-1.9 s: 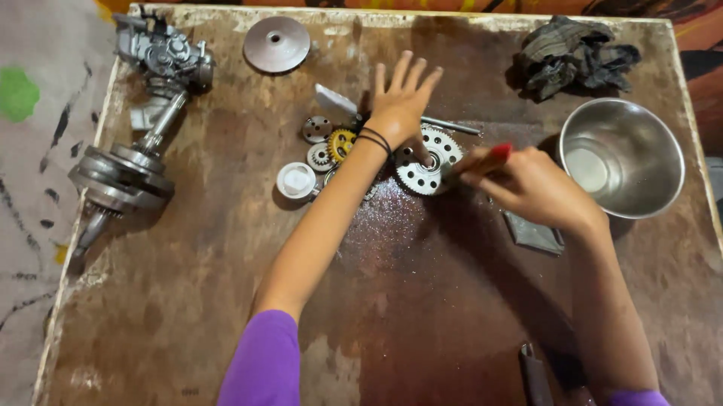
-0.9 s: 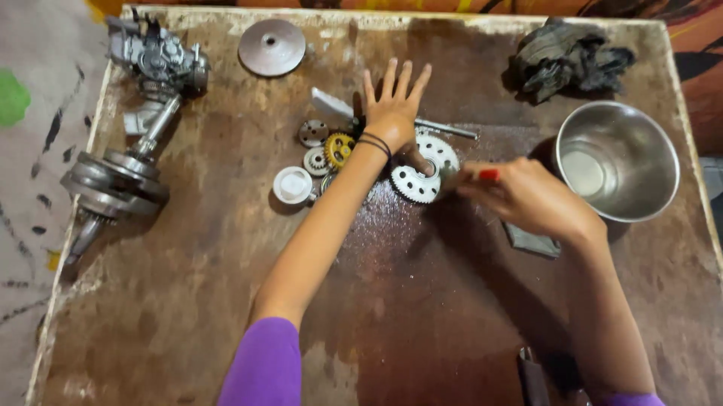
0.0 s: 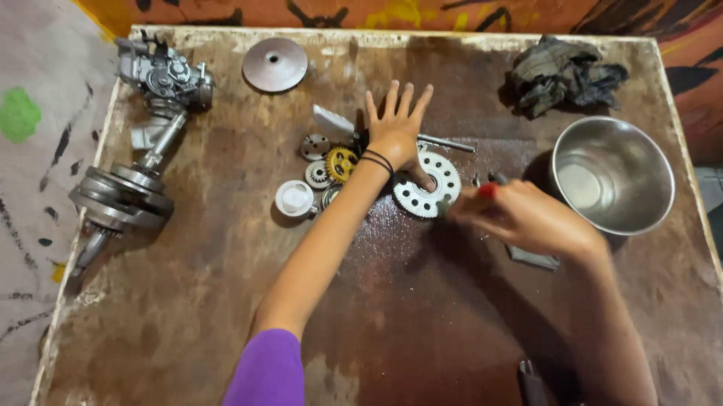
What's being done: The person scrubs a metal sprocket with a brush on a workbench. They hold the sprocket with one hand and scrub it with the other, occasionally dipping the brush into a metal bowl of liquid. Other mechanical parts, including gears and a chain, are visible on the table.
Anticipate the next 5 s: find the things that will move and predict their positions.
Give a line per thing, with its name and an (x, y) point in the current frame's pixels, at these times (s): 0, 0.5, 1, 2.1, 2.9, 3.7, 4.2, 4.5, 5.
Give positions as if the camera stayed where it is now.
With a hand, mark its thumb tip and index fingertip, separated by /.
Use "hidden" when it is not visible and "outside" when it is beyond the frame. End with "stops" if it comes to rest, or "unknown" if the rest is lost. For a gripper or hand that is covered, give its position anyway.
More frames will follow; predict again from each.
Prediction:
paintbrush with red-tipped wooden handle: (468, 201) (481, 172) (493, 181) (482, 167) (489, 159) (496, 141) (479, 161) (475, 157) (479, 155)
left hand: (428, 188)/(430, 80) (426, 186)/(433, 80) (423, 193)/(426, 87) (427, 189)/(432, 82) (427, 192)/(432, 83) (416, 162)/(429, 83) (427, 180)/(431, 82) (428, 177)/(430, 78) (426, 183)/(425, 79)
right hand: (461, 224)/(454, 209) (474, 190)/(463, 176) (476, 200)/(462, 195) (466, 186)/(464, 182) (467, 179)/(469, 176) (473, 152)/(473, 146) (463, 172)/(468, 162) (458, 170)/(461, 162) (463, 169)/(466, 165)

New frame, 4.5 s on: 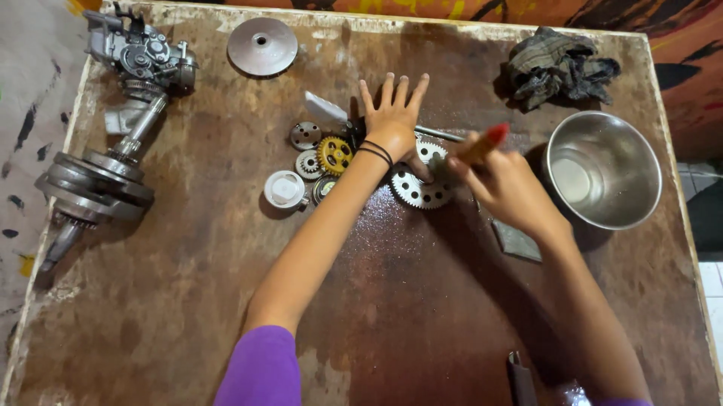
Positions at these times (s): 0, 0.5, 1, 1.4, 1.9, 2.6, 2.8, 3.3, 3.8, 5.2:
paintbrush with red-tipped wooden handle: (472, 153) (476, 151) (474, 152) (459, 121) (462, 120) (475, 147) (481, 150) (490, 171) (480, 177) (475, 131)
left hand: (421, 172)/(426, 68) (419, 178)/(421, 70) (413, 159)/(422, 63) (423, 153)/(434, 56) (420, 176)/(430, 67) (417, 167)/(429, 64) (422, 181)/(433, 72) (428, 178)/(431, 62) (425, 169)/(428, 63) (419, 171)/(430, 70)
right hand: (455, 166)/(458, 157) (460, 165)/(463, 161) (454, 167)/(452, 161) (441, 135)/(444, 128) (445, 133)/(451, 130) (459, 159)/(460, 154) (465, 161)/(469, 156) (478, 187)/(477, 176) (465, 182)/(465, 176) (455, 142)/(459, 136)

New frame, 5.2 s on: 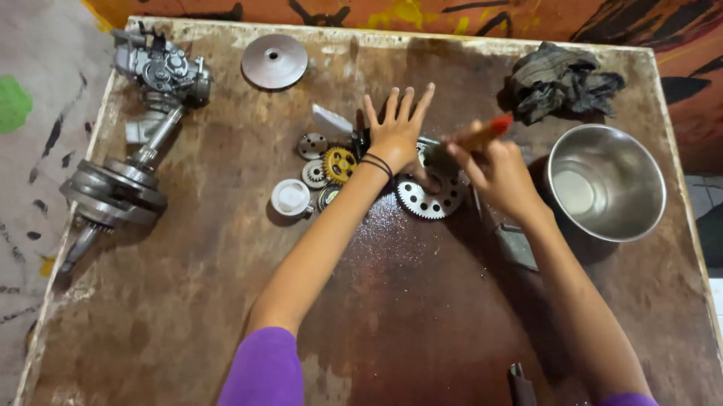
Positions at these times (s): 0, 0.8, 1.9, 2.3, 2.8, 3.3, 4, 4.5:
paintbrush with red-tipped wooden handle: (473, 139) (468, 220) (483, 181) (498, 164) (469, 203) (464, 201) (473, 194) (488, 172)
left hand: (421, 179)/(430, 81) (435, 194)/(431, 86) (431, 197)/(433, 89) (433, 197)/(434, 91) (433, 189)/(440, 96) (438, 198)/(441, 95) (434, 198)/(436, 98) (434, 200)/(435, 97)
right hand: (455, 150)/(458, 144) (450, 229)/(452, 219) (461, 190)/(457, 183) (473, 181)/(472, 180) (454, 213)/(450, 204) (452, 214)/(449, 205) (465, 202)/(466, 192) (475, 186)/(474, 179)

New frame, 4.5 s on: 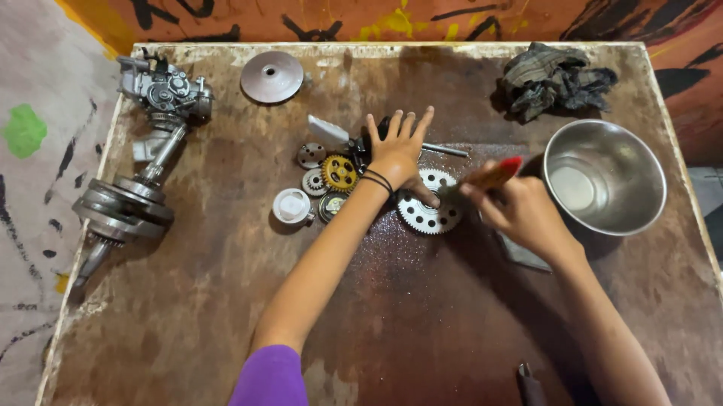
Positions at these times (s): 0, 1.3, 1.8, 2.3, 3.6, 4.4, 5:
paintbrush with red-tipped wooden handle: (482, 179) (478, 187) (472, 196) (463, 219) (436, 176) (451, 189) (441, 197)
left hand: (431, 208)/(428, 107) (433, 210)/(430, 108) (430, 206)/(431, 109) (436, 210)/(435, 110) (458, 307)/(473, 255) (456, 309)/(473, 259) (460, 305)/(472, 255)
right hand: (469, 194)/(469, 187) (461, 201)/(462, 193) (459, 209)/(457, 200) (451, 230)/(450, 219) (422, 195)/(419, 184) (435, 211)/(420, 197) (433, 212)/(416, 197)

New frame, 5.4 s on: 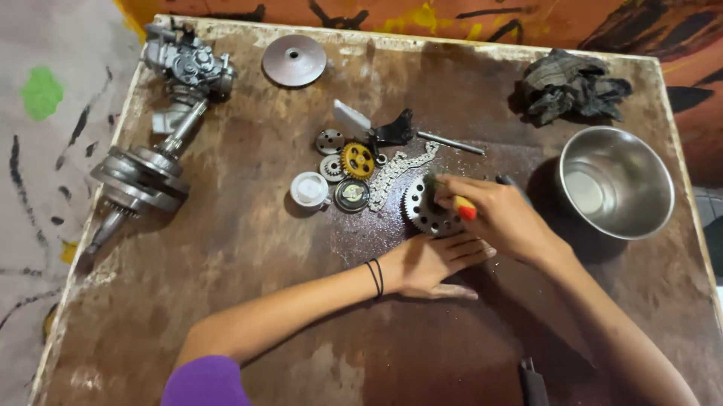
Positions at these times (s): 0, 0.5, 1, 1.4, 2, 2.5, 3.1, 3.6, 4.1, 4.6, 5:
large silver sprocket with holes: (436, 204) (437, 205) (437, 206) (437, 206) (433, 207) (435, 204) (435, 201) (435, 184) (428, 184) (431, 181) (439, 175)
paintbrush with red-tipped wooden handle: (448, 196) (478, 226) (499, 180) (477, 186) (499, 175) (499, 197) (500, 204) (512, 199) (516, 167) (485, 172) (509, 148)
left hand: (472, 299)/(486, 251) (473, 298)/(488, 248) (473, 298)/(491, 249) (473, 299)/(490, 249) (463, 320)/(482, 278) (412, 260)/(414, 218) (405, 245)/(408, 201) (412, 262)/(424, 222) (415, 184)/(420, 156) (403, 166)/(422, 140) (410, 164)/(424, 144)
right hand: (460, 226)/(442, 207) (474, 236)/(464, 227) (479, 205)/(477, 199) (475, 200)/(469, 192) (486, 185)/(484, 177) (488, 203)/(482, 200) (487, 209)/(479, 201) (496, 204)/(492, 196) (494, 174)/(491, 165) (470, 187)/(468, 180) (484, 160)/(479, 154)

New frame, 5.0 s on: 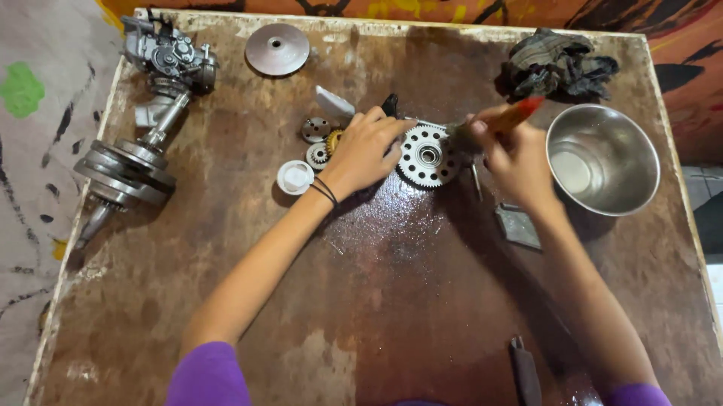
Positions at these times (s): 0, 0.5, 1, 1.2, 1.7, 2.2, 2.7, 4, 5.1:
large silver sprocket with holes: (428, 156) (428, 160) (425, 155) (427, 161) (422, 170) (416, 175) (420, 179) (414, 184) (409, 182)
paintbrush with red-tipped wooden handle: (496, 124) (461, 183) (472, 146) (480, 158) (462, 183) (471, 162) (458, 202) (465, 189) (454, 170)
left hand: (398, 146)/(412, 124) (399, 154)/(412, 140) (401, 158)/(420, 139) (402, 158)/(423, 143) (402, 158)/(417, 145) (401, 157)/(418, 145) (398, 159)/(414, 152) (396, 166)/(408, 163) (394, 168)/(408, 166)
right hand: (471, 137)/(467, 132) (452, 191)/(444, 183) (457, 161)/(455, 154) (458, 171)/(453, 164) (456, 188)/(451, 178) (457, 179)/(453, 170) (447, 210)/(441, 202) (446, 203)/(441, 193) (436, 191)/(432, 180)

